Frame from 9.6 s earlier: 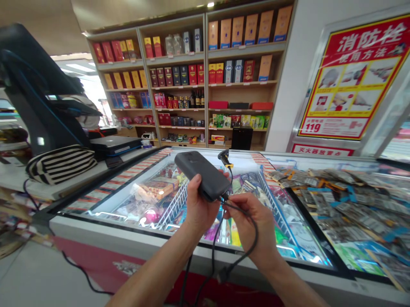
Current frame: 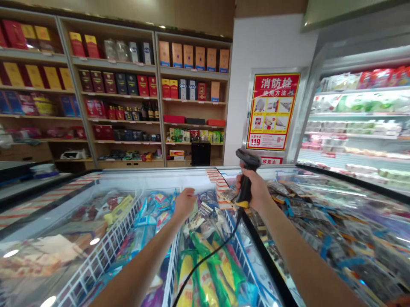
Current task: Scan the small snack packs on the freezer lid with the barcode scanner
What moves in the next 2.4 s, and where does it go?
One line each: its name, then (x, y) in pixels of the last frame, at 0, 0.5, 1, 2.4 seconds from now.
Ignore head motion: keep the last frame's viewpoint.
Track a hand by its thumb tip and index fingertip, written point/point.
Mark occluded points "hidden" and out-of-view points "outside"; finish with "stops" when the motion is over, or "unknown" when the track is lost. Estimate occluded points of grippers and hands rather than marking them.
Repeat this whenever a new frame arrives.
black and yellow barcode scanner: (247, 175) (257, 191) (216, 236) (220, 215)
small brown snack pack: (225, 196) (226, 192) (164, 194) hidden
left hand: (194, 197)/(195, 192) (218, 196)/(215, 195) (172, 200)/(171, 198) (171, 188)/(163, 179)
right hand: (241, 172)/(238, 168) (255, 182)/(247, 182) (214, 212)/(208, 234) (219, 228)/(225, 222)

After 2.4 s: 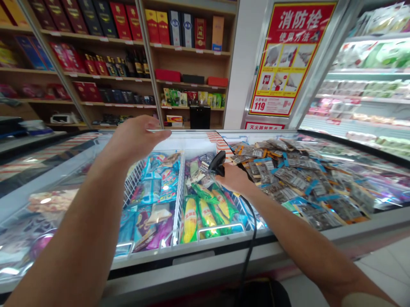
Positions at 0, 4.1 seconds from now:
black and yellow barcode scanner: (219, 165) (229, 168)

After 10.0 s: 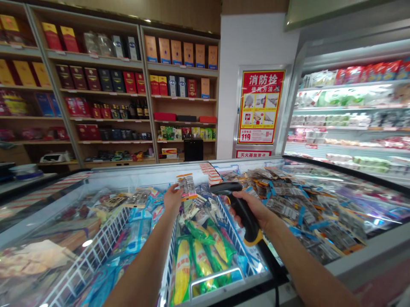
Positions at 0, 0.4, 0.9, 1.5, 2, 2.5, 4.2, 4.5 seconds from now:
black and yellow barcode scanner: (240, 207) (254, 195) (270, 187) (264, 193) (252, 202) (241, 210) (276, 195) (293, 193)
small clear snack pack with orange edges: (186, 186) (175, 189) (170, 192) (164, 196) (164, 196) (164, 196) hidden hidden
small clear snack pack with orange edges: hidden (227, 185) (227, 185) (217, 191) (200, 197) (187, 183) hidden (179, 188)
left hand: (183, 189)/(180, 184) (170, 190)/(167, 186) (181, 190)/(180, 182) (211, 196)/(212, 198) (201, 203)/(196, 197) (187, 192)/(187, 190) unknown
right hand: (232, 194)/(228, 202) (249, 185)/(243, 191) (266, 177)/(257, 179) (260, 180)/(252, 185) (248, 188)/(239, 194) (236, 194)/(228, 202) (272, 183)/(262, 187) (289, 181)/(279, 184)

